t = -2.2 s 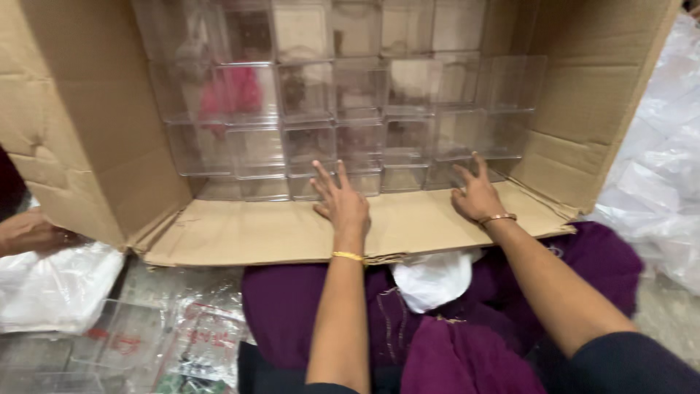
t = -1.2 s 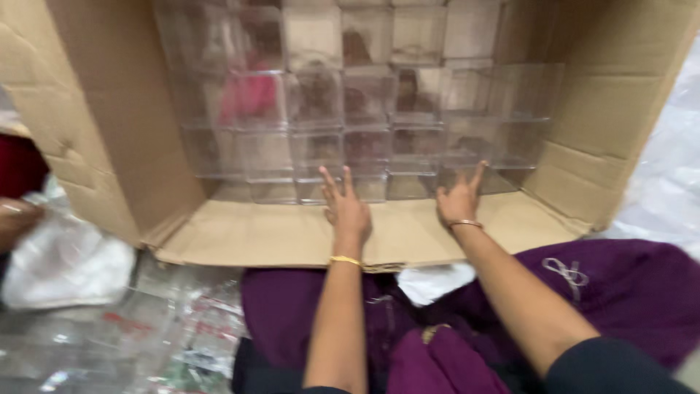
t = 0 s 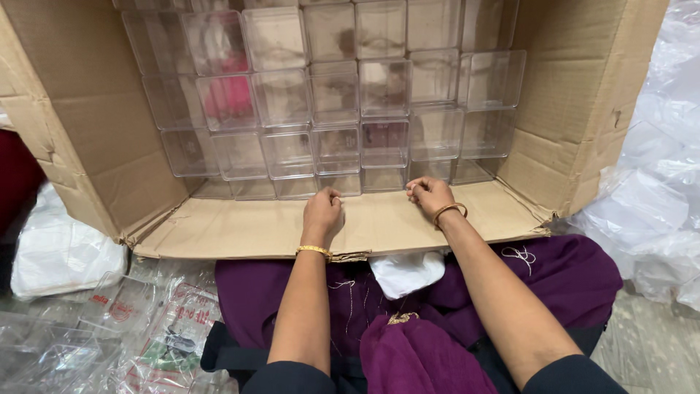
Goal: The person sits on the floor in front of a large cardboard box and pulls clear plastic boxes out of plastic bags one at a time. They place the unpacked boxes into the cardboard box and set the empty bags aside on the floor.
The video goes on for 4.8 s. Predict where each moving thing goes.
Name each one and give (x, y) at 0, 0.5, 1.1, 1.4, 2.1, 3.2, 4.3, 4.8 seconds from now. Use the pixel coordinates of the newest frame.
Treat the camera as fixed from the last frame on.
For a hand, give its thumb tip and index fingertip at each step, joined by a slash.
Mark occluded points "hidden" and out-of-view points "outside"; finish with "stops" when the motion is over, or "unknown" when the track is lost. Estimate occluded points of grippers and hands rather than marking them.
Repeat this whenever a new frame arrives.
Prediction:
bunch of thin translucent plastic bags: (407, 273) (407, 273) (395, 274) (396, 273) (395, 271) (414, 264) (376, 241) (385, 255)
left hand: (336, 199)/(337, 195) (338, 197)/(338, 195) (338, 197)/(339, 196) (338, 196)/(339, 195) (338, 196)/(339, 195) (341, 193)/(343, 192) (349, 183)/(362, 190) (354, 195)/(357, 194)
right hand: (408, 181)/(403, 181) (411, 216)/(408, 210) (413, 287)/(407, 270) (409, 291)/(404, 271) (415, 270)/(411, 263) (439, 257)/(439, 242) (365, 291)/(353, 280) (442, 165)/(433, 167)

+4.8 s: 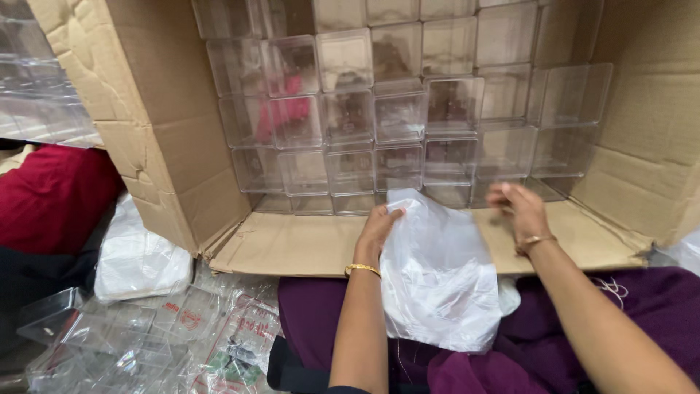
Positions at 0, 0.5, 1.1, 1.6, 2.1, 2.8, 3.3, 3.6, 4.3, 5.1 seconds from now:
bunch of thin translucent plastic bags: (437, 274) (439, 271) (437, 271) (436, 270) (436, 270) (438, 265) (438, 265) (436, 264) (424, 251) (438, 255)
left hand: (404, 211)/(407, 210) (402, 211)/(405, 206) (402, 210)/(405, 203) (402, 209)/(404, 202) (402, 210)/(405, 202) (404, 209)/(403, 193) (404, 211)/(403, 194) (407, 210)/(408, 191) (420, 176)/(422, 176) (417, 176)/(412, 176)
right hand: (503, 183)/(492, 184) (490, 193)/(482, 196) (484, 197)/(477, 200) (483, 197)/(476, 200) (484, 198)/(476, 201) (484, 198)/(477, 201) (484, 197)/(477, 201) (472, 181)/(468, 178) (428, 187)/(425, 190) (449, 180)/(442, 182)

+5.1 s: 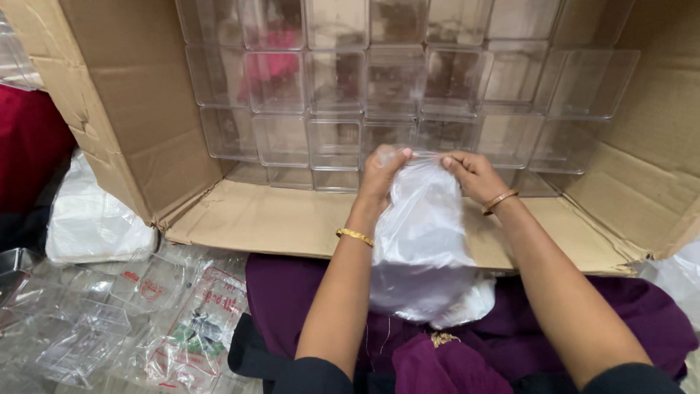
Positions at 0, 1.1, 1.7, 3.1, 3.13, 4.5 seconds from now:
bunch of thin translucent plastic bags: (421, 239) (419, 227) (440, 139) (422, 218) (421, 219) (435, 226)
clear plastic box: (456, 80) (456, 80) (466, 74) (502, 198) (505, 197) (551, 171)
thin clear plastic bag: hidden (484, 198) (472, 99) (504, 185) (506, 184) (553, 158)
left hand: (409, 153)/(404, 153) (427, 143)/(411, 149) (429, 70)/(428, 56) (427, 136)/(436, 138) (427, 135)/(437, 138) (430, 158)/(437, 170)
right hand: (443, 161)/(435, 162) (518, 117)/(515, 111) (518, 77)/(509, 65) (518, 158)/(520, 162) (520, 158)/(523, 156) (479, 163)/(470, 162)

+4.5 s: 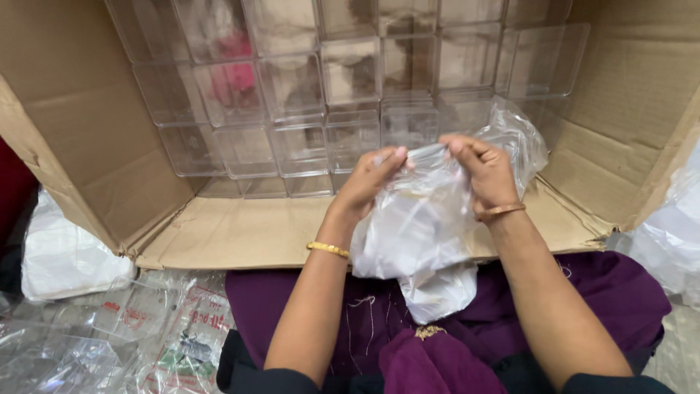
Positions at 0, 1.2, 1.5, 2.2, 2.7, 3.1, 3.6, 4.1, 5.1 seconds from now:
bunch of thin translucent plastic bags: (413, 219) (412, 182) (362, 203) (387, 213) (395, 194) (428, 171) (429, 177) (441, 173) (403, 184)
clear plastic box: (410, 126) (432, 149) (465, 175) (479, 228) (504, 194) (479, 205) stops
thin clear plastic bag: hidden (432, 168) (462, 194) (489, 233) (505, 180) (479, 196) stops
left hand: (400, 151)/(409, 162) (391, 113)/(403, 123) (370, 106)/(374, 115) (430, 107)/(415, 115) (398, 97)/(414, 105) (445, 54)/(465, 70) (435, 57)/(457, 75) (463, 98)/(460, 82) (391, 112)/(396, 117)
right hand: (450, 151)/(442, 151) (465, 116)/(456, 105) (451, 137)/(428, 128) (493, 191)/(438, 180) (514, 160)/(532, 166) (502, 124)/(549, 42) (473, 137)/(485, 107) (502, 103)/(498, 94) (446, 80)/(436, 96)

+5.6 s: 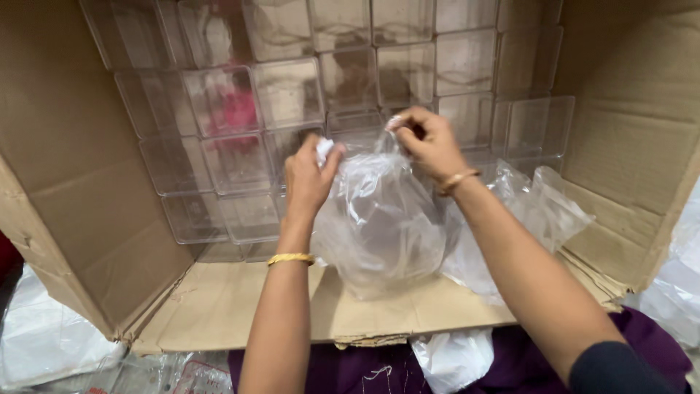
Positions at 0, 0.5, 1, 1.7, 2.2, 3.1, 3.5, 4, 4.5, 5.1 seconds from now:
bunch of thin translucent plastic bags: (374, 224) (355, 212) (363, 224) (348, 231) (377, 221) (438, 240) (446, 256) (445, 253) (463, 243) (444, 181)
clear plastic box: (357, 140) (365, 147) (388, 149) (397, 295) (437, 251) stops
clear plastic box: (536, 128) (536, 128) (536, 128) (536, 128) (536, 128) (536, 128) (536, 128) (536, 128) (536, 128) (500, 129)
thin clear plastic bag: hidden (373, 174) (393, 185) (401, 279) (450, 243) stops
left hand: (338, 150)/(327, 150) (326, 147)/(328, 134) (338, 140)/(340, 126) (385, 110)/(373, 104) (408, 115)/(430, 122) (470, 173)/(467, 166) (481, 180)/(475, 168) (475, 186)/(474, 180) (463, 149)/(458, 170) (476, 114)/(468, 98)
right hand: (397, 132)/(393, 130) (413, 138)/(407, 119) (430, 143)/(411, 132) (390, 231)/(383, 233) (466, 141)/(467, 118) (507, 177)/(507, 170) (522, 184)/(521, 164) (518, 188)/(506, 182) (568, 165)/(547, 188) (550, 96)/(559, 81)

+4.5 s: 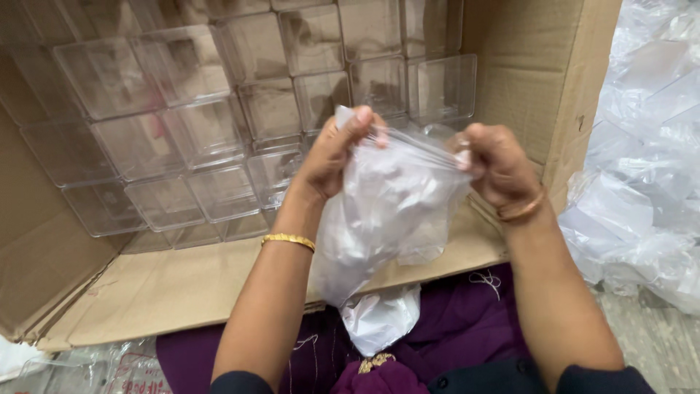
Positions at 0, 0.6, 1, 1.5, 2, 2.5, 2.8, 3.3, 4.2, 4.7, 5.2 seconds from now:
bunch of thin translucent plastic bags: (377, 208) (380, 151) (393, 153) (353, 200) (259, 260) (230, 215) (265, 239) (284, 228) (245, 220) (248, 201) (208, 136)
clear plastic box: (443, 90) (427, 94) (429, 87) (402, 106) (321, 265) (335, 228) (339, 237) stops
thin clear plastic bag: hidden (423, 117) (430, 107) (408, 141) (318, 254) (333, 212) (331, 218) stops
left hand: (366, 113)/(368, 136) (404, 81)/(396, 65) (392, 65)/(395, 60) (358, 58)/(351, 75) (330, 98)/(319, 102) (215, 118)/(262, 120) (263, 132)/(297, 133) (272, 143)/(274, 137) (202, 127)/(207, 120) (177, 104)/(198, 116) (167, 71)/(158, 38)
right hand: (467, 123)/(452, 148) (471, 57)/(479, 41) (477, 62)/(471, 49) (450, 71)/(417, 68) (325, 180)/(314, 194) (333, 194)/(331, 181) (334, 91)/(321, 93) (311, 145)/(313, 140) (244, 101)/(239, 85) (242, 96)/(249, 124) (244, 25)/(223, 14)

